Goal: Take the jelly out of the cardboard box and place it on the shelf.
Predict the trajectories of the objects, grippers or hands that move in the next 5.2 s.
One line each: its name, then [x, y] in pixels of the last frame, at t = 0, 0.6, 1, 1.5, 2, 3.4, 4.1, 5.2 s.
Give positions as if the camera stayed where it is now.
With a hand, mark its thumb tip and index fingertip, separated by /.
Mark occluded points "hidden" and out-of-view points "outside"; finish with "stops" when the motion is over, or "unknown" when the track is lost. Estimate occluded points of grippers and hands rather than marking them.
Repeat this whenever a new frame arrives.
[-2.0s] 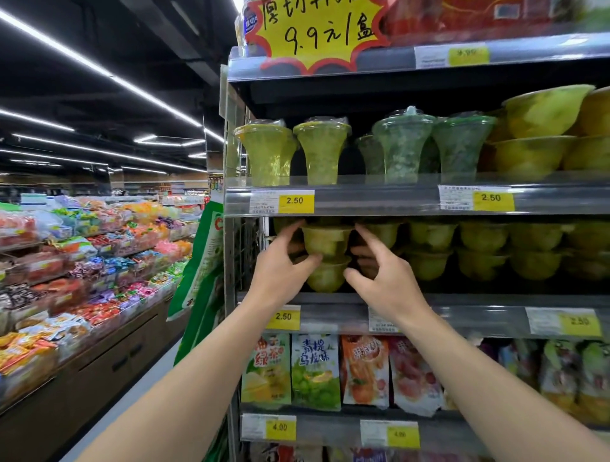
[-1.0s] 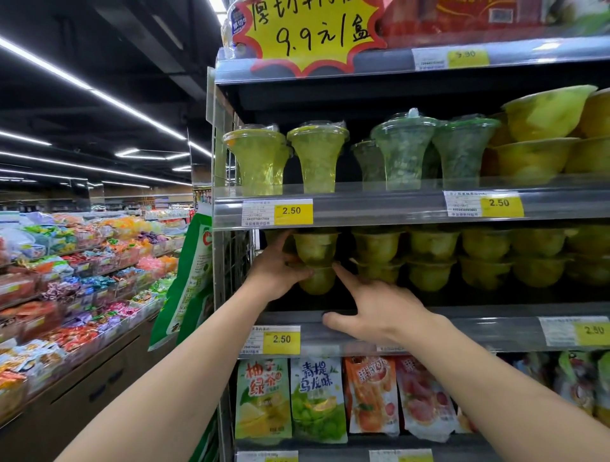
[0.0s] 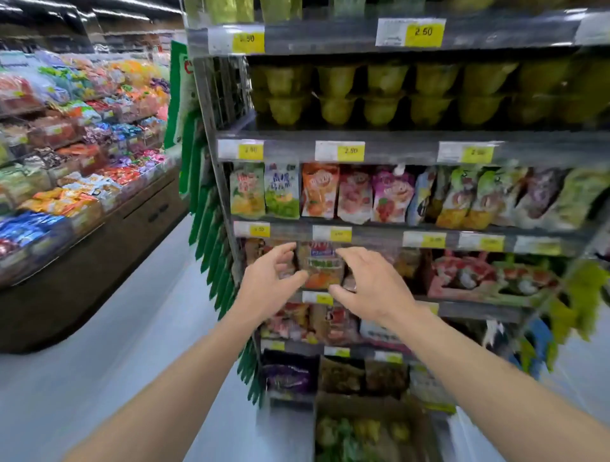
yellow jelly cup: hidden [376, 430] [376, 430] [376, 430] [376, 430] [363, 455] stops
yellow jelly cup: [400, 432] [400, 432] [400, 432] [400, 432] [400, 432] [400, 432] [399, 446] [451, 459]
left hand: [307, 268]/[295, 240] [351, 460]/[344, 427] outside/[378, 444] [377, 458]/[366, 446] [362, 448]/[356, 436] [366, 445]/[359, 438] [365, 447]/[357, 438] outside/[354, 418]
right hand: [326, 280]/[336, 244] [425, 461]/[431, 425] outside/[441, 453] outside/[403, 455] [375, 445]/[380, 440] outside/[401, 442] outside/[400, 435] outside/[437, 413]

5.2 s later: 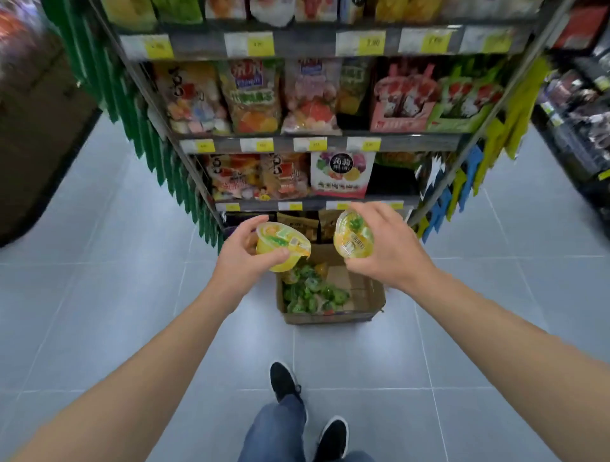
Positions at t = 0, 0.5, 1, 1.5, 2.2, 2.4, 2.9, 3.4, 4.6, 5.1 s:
yellow jelly cup: [282, 246] [150, 165] outside outside outside outside outside outside outside outside
yellow jelly cup: [354, 235] [266, 153] outside outside outside outside outside outside outside outside
left hand: [290, 256]/[273, 221] [141, 170]/[118, 107] outside outside outside outside outside outside outside outside
right hand: [347, 263]/[349, 207] [241, 200]/[256, 88] outside outside outside outside outside outside outside outside

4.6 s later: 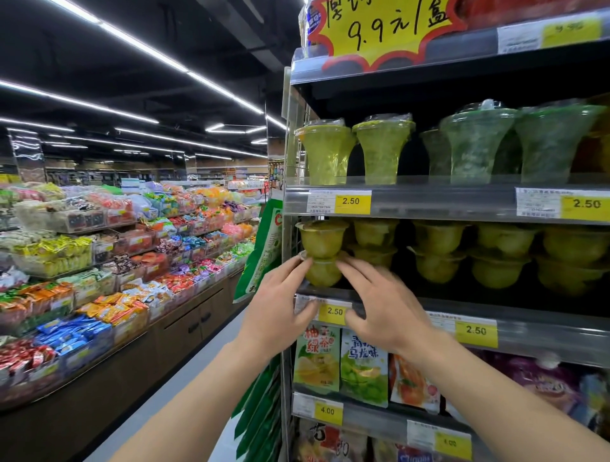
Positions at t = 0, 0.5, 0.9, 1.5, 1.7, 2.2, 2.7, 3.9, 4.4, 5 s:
yellow jelly cup: [323, 271] [320, 258] [325, 254] stops
left hand: [317, 296]/[309, 252] [323, 266]/[316, 244] [326, 258]/[316, 238] [372, 423]/[347, 367] outside outside outside outside outside outside
right hand: [345, 308]/[338, 256] [330, 299]/[330, 245] [336, 298]/[338, 255] [418, 451]/[418, 367] outside unknown

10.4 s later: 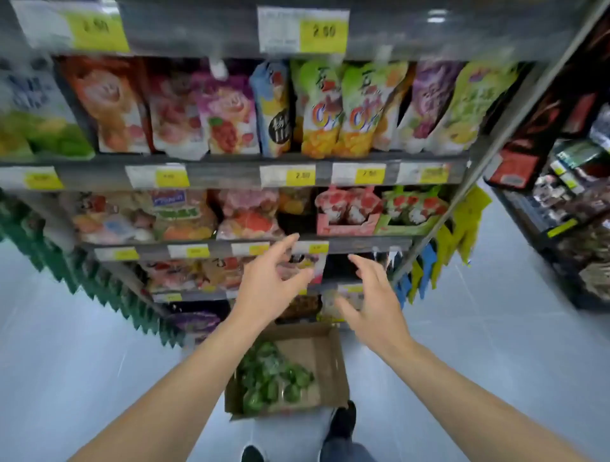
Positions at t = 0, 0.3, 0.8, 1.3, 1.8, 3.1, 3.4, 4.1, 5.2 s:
green jelly cup: [293, 372] [293, 372] [293, 372] [293, 372] [290, 377] [276, 351] [264, 351] [201, 344] outside
green jelly cup: [304, 378] [304, 378] [304, 378] [304, 378] [303, 379] [312, 362] [311, 364] [363, 326] outside
left hand: [313, 265]/[298, 227] [249, 361]/[241, 330] [263, 394]/[257, 373] [284, 385]/[280, 364] [290, 391]/[293, 363] [282, 366]/[270, 335] [273, 367]/[255, 326] [226, 378]/[166, 264] outside
right hand: [333, 291]/[347, 252] [291, 381]/[300, 346] [297, 399]/[304, 376] [299, 389]/[306, 370] [299, 387]/[306, 366] [303, 376]/[317, 350] [300, 385]/[317, 345] [334, 372]/[374, 276] outside

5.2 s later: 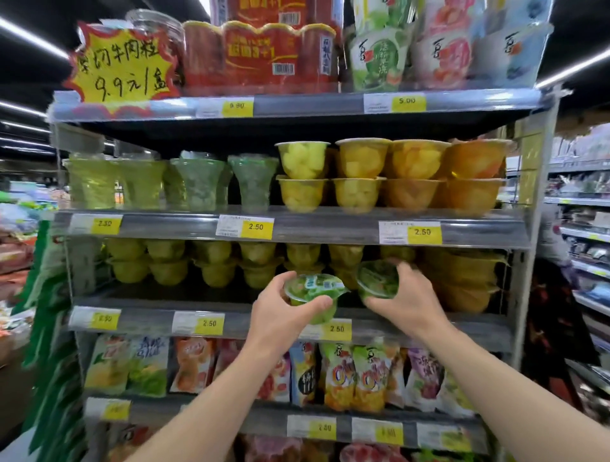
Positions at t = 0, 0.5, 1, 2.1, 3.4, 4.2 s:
green jelly cup: [314, 295] [337, 269] [369, 261] [389, 264] hidden hidden
green jelly cup: [377, 281] [373, 286] [379, 291] [392, 293] hidden hidden
left hand: [328, 297]/[296, 269] [354, 266]/[325, 254] [389, 251]/[357, 253] [387, 283]/[368, 262] outside outside
right hand: [362, 298]/[383, 264] [361, 299]/[383, 259] [382, 296]/[406, 260] [394, 309]/[410, 265] outside outside

